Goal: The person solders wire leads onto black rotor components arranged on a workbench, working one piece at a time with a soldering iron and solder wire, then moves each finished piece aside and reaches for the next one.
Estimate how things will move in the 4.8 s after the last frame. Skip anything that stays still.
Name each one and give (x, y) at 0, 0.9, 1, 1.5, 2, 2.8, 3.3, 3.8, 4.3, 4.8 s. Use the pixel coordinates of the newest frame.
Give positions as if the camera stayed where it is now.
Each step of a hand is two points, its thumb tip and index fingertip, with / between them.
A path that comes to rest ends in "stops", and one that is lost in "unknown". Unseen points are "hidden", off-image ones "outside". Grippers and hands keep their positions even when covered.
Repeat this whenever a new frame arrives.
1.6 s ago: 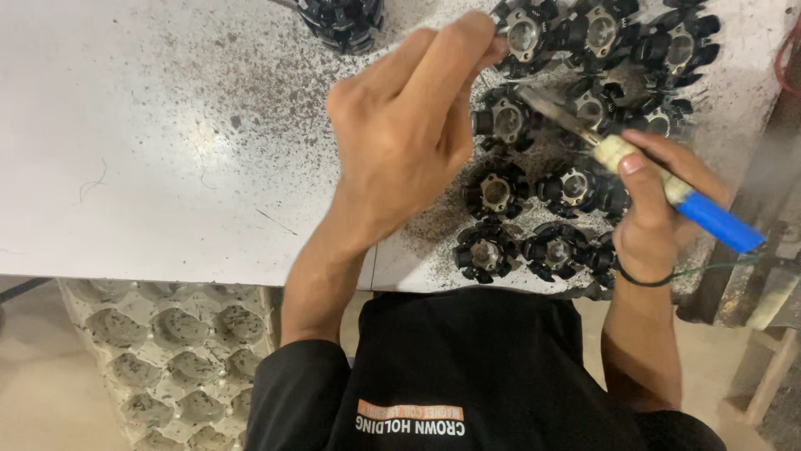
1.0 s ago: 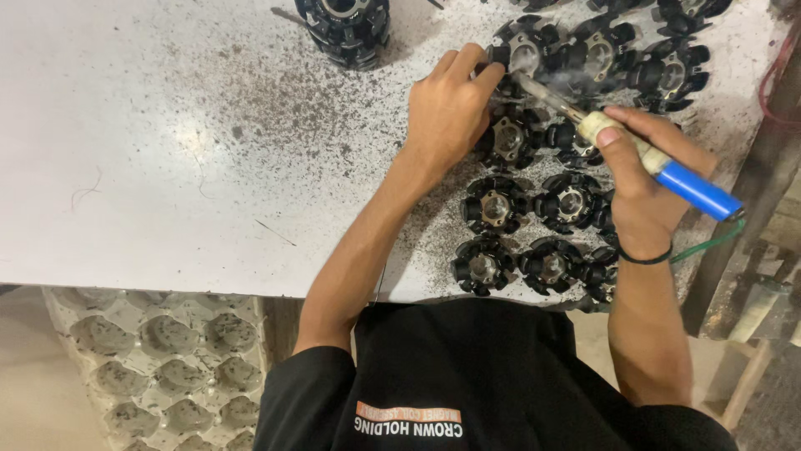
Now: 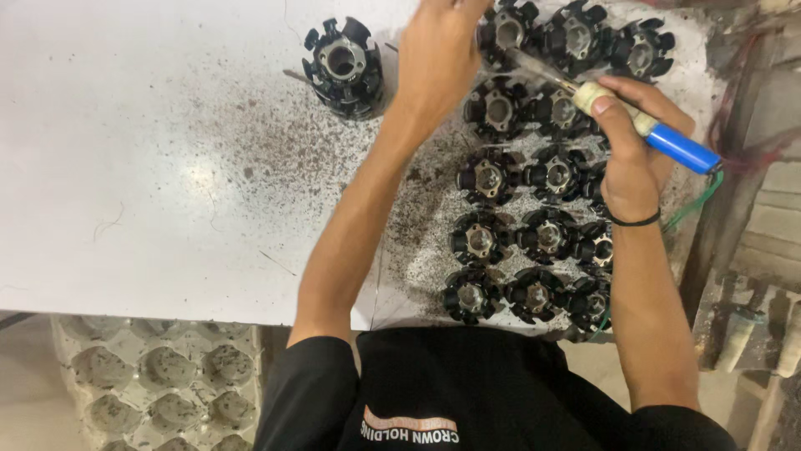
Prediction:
soldering iron with blue handle: (619, 113) (629, 62) (632, 66) (651, 209) (638, 250) (615, 261) (611, 266) (604, 265) (601, 271) (580, 282)
thin solder wire: hidden hidden hidden hidden (213, 187) (222, 173) (302, 256) (238, 211) (254, 281) (304, 310)
black rotor with metal hub: (342, 59) (342, 59) (342, 59) (310, 55) (243, 55) (424, 130) stops
black rotor with metal hub: (347, 90) (347, 90) (347, 90) (321, 84) (260, 73) (248, 53) (418, 207) (422, 201) stops
black rotor with metal hub: (352, 108) (352, 108) (352, 108) (328, 102) (270, 87) (258, 74) (258, 74) (255, 59) (334, 223) (413, 270)
left hand: (460, 38)/(483, 17) (480, 41)/(481, 27) (448, 21)/(440, 11) (294, 84)/(300, 61) (286, 74)/(228, 31) (290, 68)/(248, 52) (410, 239)/(414, 205) (300, 82)/(268, 54) (354, 254)/(344, 225) (412, 251)/(409, 224)
right hand: (603, 104)/(610, 87) (590, 52)/(591, 43) (601, 55)/(602, 43) (644, 198)/(647, 185) (638, 246)/(638, 231) (611, 257)/(610, 239) (608, 264)/(609, 245) (601, 265)/(600, 243) (602, 273)/(600, 253) (579, 281)/(583, 264)

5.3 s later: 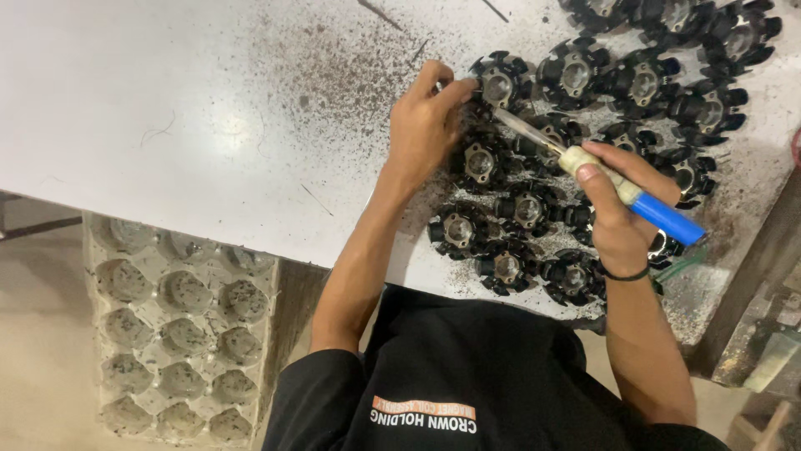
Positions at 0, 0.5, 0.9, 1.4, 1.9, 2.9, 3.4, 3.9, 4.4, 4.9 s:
soldering iron with blue handle: (601, 175) (601, 162) (608, 138) (594, 238) (576, 245) (534, 342) (519, 349) (545, 307) (520, 319) (528, 313)
thin solder wire: hidden hidden hidden (352, 246) (359, 251) (339, 277) (343, 275) hidden hidden hidden
left hand: (456, 103)/(473, 82) (463, 111)/(476, 96) (475, 104)/(485, 91) (430, 177)/(449, 156) (443, 191)/(461, 174) (412, 252)/(431, 238) (421, 260)/(438, 246) (400, 248)/(418, 236) (420, 252)/(426, 241) (421, 256)/(430, 241)
right hand: (588, 170)/(592, 153) (585, 153)/(586, 136) (570, 119)/(577, 103) (587, 229)/(590, 211) (560, 236)/(565, 218) (517, 331)/(525, 312) (497, 326)/(507, 312) (536, 305)/(531, 282) (503, 318)/(509, 294) (511, 311)/(513, 285)

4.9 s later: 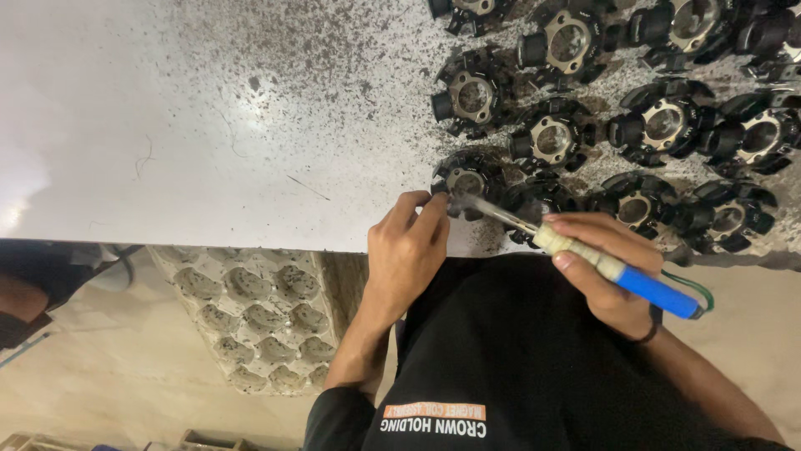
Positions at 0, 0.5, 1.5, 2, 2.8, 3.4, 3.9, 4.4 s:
soldering iron with blue handle: (581, 256) (581, 256) (587, 249) (653, 199) (589, 171) (588, 168) (595, 168) (598, 162)
left hand: (441, 213)/(445, 196) (437, 212)/(445, 194) (439, 212)/(444, 197) (373, 217)/(382, 214) (439, 119)/(444, 103) (438, 126)/(449, 101) (440, 120)/(447, 103) (439, 119)/(445, 102)
right hand: (559, 256)/(557, 225) (562, 258)/(561, 228) (569, 253)/(569, 221) (639, 205)/(645, 168) (580, 176)/(581, 144) (576, 175)/(577, 141) (585, 172)/(585, 141) (582, 171)/(583, 137)

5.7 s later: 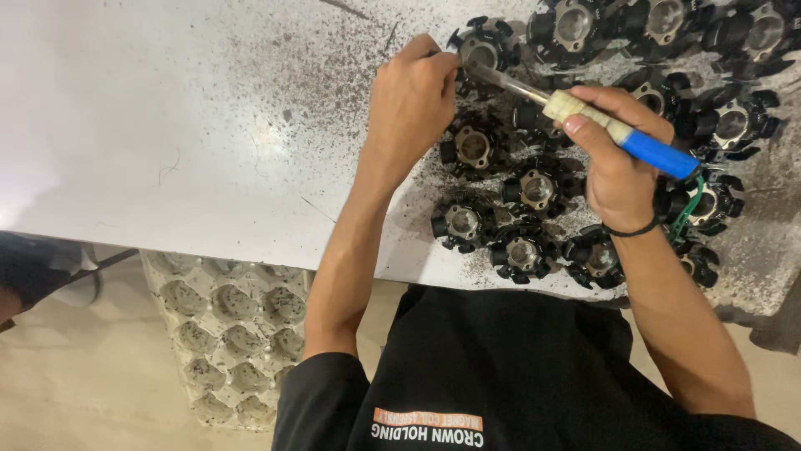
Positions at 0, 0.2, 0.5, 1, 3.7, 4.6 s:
soldering iron with blue handle: (584, 120) (585, 119) (584, 119) (588, 122) outside (800, 249)
thin solder wire: hidden hidden hidden hidden (308, 205) (377, 152)
left hand: (451, 74)/(458, 63) (447, 82)/(457, 64) (448, 72)/(459, 60) (455, 72)/(457, 67) outside outside
right hand: (571, 122)/(577, 96) (572, 121)/(577, 93) (569, 123)/(575, 96) (578, 122)/(587, 95) outside outside

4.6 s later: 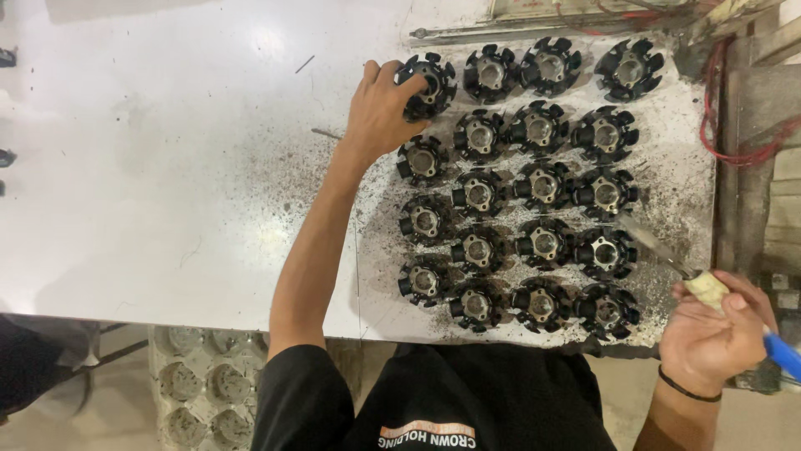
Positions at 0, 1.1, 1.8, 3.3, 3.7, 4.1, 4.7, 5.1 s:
soldering iron with blue handle: (713, 294) (657, 277) (666, 288) (520, 126) (524, 120) stops
black rotor with metal hub: (425, 84) (341, 183) stops
black rotor with metal hub: (425, 100) (367, 247) (377, 244) stops
black rotor with metal hub: (425, 111) (420, 96) (420, 99) (432, 104) stops
left hand: (425, 125)/(420, 86) (398, 261)/(371, 234) (429, 116)/(431, 91) (415, 116)/(420, 111) (419, 116)/(425, 110) (415, 114)/(422, 109) (415, 120)/(418, 119) (416, 114)/(419, 109)
right hand: (736, 305)/(720, 295) (681, 285)/(667, 276) (677, 292)/(664, 280) (511, 122)/(505, 108) stops

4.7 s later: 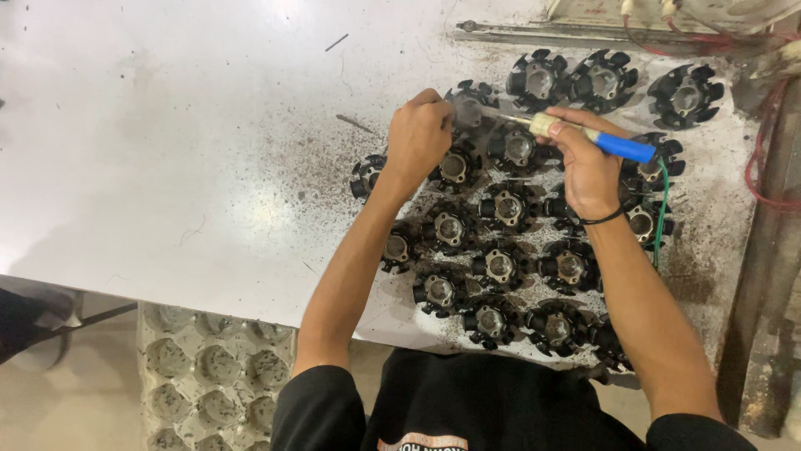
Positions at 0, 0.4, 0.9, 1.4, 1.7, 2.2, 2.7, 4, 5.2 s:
soldering iron with blue handle: (568, 133) (565, 135) (575, 153) (566, 140) (563, 120) (532, 193) (488, 209) (491, 206) (491, 279)
left hand: (445, 118)/(449, 118) (448, 112)/(452, 108) (438, 125)/(444, 119) (449, 126)/(454, 119) (455, 120)/(457, 111) (355, 187)/(359, 178) (381, 200)/(383, 192) (387, 200)/(387, 199) (379, 261)/(380, 251)
right hand: (557, 128)/(551, 114) (551, 130)/(545, 115) (562, 141)/(559, 130) (549, 124)/(548, 121) (537, 104)/(541, 108) (533, 186)/(525, 174) (482, 207)/(476, 191) (486, 204)/(481, 190) (487, 277)/(482, 261)

